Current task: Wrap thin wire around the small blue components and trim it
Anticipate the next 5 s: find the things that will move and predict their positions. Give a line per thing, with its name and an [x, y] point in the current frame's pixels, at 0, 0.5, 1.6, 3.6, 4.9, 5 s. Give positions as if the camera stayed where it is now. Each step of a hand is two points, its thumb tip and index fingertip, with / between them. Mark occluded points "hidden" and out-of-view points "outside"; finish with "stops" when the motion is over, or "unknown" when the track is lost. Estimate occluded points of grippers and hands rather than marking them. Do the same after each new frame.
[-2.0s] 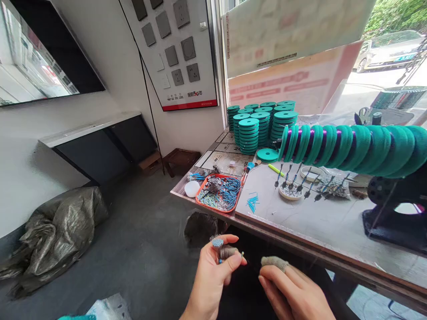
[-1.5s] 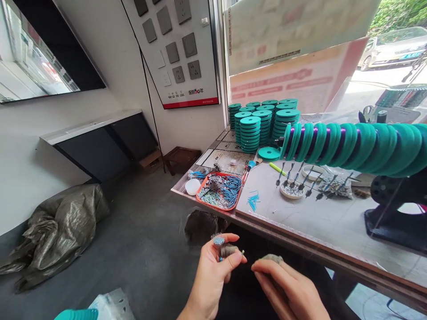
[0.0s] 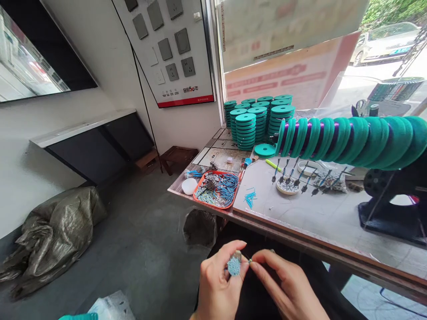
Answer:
bundle of small light-blue components: [234, 266] [231, 253] [233, 241] [214, 252] [231, 267] [230, 256]
left hand: [246, 262]/[247, 246] [252, 255]/[252, 264] [257, 250]/[254, 243] [240, 252]/[238, 259] [266, 279]/[258, 265] [261, 271]/[255, 256]
right hand: [251, 264]/[251, 275] [256, 267]/[250, 268] [278, 249]/[279, 257] [252, 256]/[247, 263] [263, 263]/[261, 272] [263, 264]/[260, 277]

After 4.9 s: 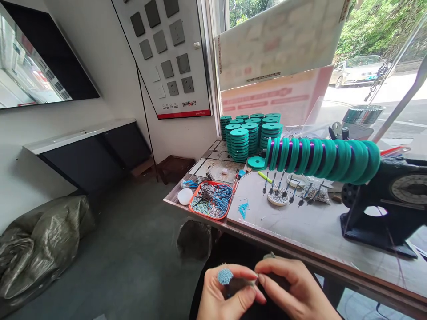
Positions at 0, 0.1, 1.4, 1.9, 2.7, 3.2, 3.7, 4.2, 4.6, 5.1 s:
bundle of small light-blue components: [225, 277] [224, 267] [225, 262] [230, 268] [231, 277] [188, 242] [221, 261] [228, 269] [230, 272] [232, 286]
left hand: [257, 288]/[250, 275] [253, 281]/[248, 267] [237, 260]/[233, 269] [236, 264]/[235, 280] [242, 270]/[243, 284] [210, 243]/[205, 253] [233, 258]/[229, 269] [236, 264]/[234, 277] [235, 269]/[235, 276] [236, 273]/[238, 279]
right hand: [256, 274]/[254, 283] [255, 274]/[254, 288] [255, 281]/[249, 278] [253, 284]/[247, 279] [252, 278]/[246, 264] [252, 286]/[263, 317] [257, 277]/[251, 279] [256, 276]/[250, 278] [255, 275]/[251, 279] [254, 275]/[248, 272]

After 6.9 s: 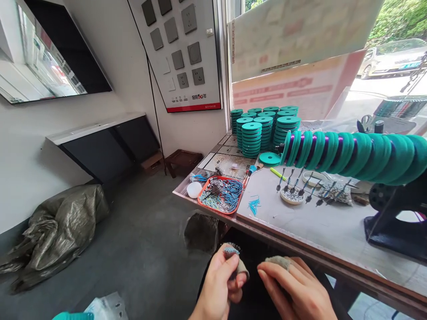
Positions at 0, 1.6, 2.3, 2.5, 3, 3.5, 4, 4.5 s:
bundle of small light-blue components: [231, 252] [221, 249] [182, 217] [194, 216] [211, 230] [234, 249] [223, 254] [209, 255]
left hand: [243, 253]/[237, 264] [231, 250]/[238, 268] [194, 216]/[194, 231] [210, 215]/[210, 217] [222, 199]/[223, 201] [259, 258]/[256, 263] [249, 253]/[244, 262] [232, 255]/[221, 267]
right hand: [266, 273]/[258, 274] [248, 285]/[255, 301] [265, 281]/[258, 286] [261, 279]/[255, 274] [266, 272]/[260, 269] [269, 268]/[261, 269] [255, 264]/[253, 271] [326, 245]/[295, 241]

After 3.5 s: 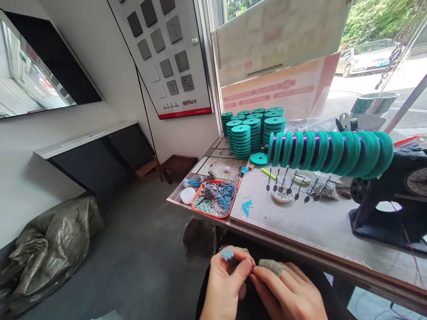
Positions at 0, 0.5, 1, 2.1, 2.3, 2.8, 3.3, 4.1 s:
bundle of small light-blue components: [228, 255] [216, 261] [203, 264] hidden hidden [215, 260] [217, 265] [230, 289]
left hand: [252, 262]/[249, 268] [240, 258]/[238, 268] [225, 262]/[216, 275] [214, 204]/[213, 204] [211, 205]/[212, 205] [246, 271]/[238, 272] [247, 271]/[239, 276] [240, 272]/[250, 275]
right hand: [261, 271]/[254, 273] [247, 269]/[247, 276] [312, 245]/[285, 241] [250, 265]/[245, 265] [252, 263]/[247, 263] [263, 269]/[258, 270] [259, 268]/[254, 270] [256, 276]/[254, 284]

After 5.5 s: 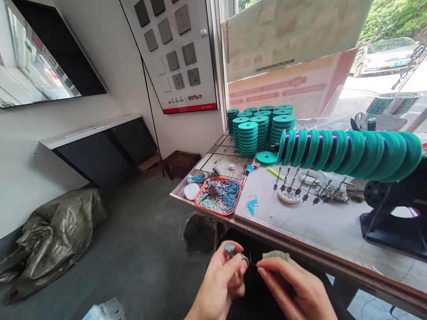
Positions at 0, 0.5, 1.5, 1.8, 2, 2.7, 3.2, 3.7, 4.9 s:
bundle of small light-blue components: [230, 250] [233, 256] [236, 259] [233, 268] [232, 257] [214, 241] [208, 239] [209, 240] [207, 250]
left hand: [243, 252]/[240, 254] [249, 260]/[239, 265] [244, 257]/[240, 274] [250, 262]/[247, 275] [243, 256]/[245, 272] [224, 240]/[223, 257] [223, 238]/[225, 258] [222, 240]/[224, 260] [219, 247]/[225, 273]
right hand: [263, 273]/[257, 273] [257, 279]/[252, 281] [262, 274]/[257, 274] [261, 274]/[256, 266] [255, 277]/[251, 271] [255, 282]/[267, 318] [249, 279]/[254, 290] [251, 280]/[253, 280] [255, 291]/[263, 305]

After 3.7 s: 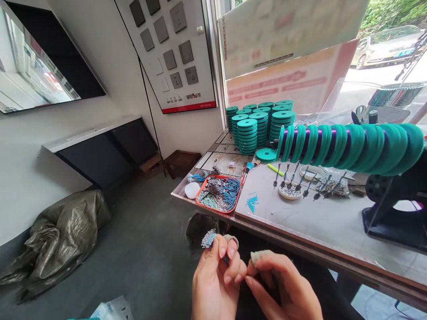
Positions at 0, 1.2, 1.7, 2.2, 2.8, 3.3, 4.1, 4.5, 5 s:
bundle of small light-blue components: [209, 239] [206, 249] [202, 245] [225, 255] [223, 255] hidden hidden hidden hidden
bundle of dark gray spiky components: [213, 188] [213, 188] [213, 188] [213, 188] [213, 188] [213, 185] [225, 242] [233, 246] [228, 245]
left hand: [222, 239]/[224, 258] [218, 246]/[225, 271] [204, 237]/[202, 259] [252, 267]/[250, 273] [245, 254]/[243, 268] [212, 180]/[211, 178] [241, 244]/[235, 249] [245, 246]/[240, 250] [242, 244]/[236, 249]
right hand: [251, 277]/[253, 277] [255, 288]/[262, 302] unknown

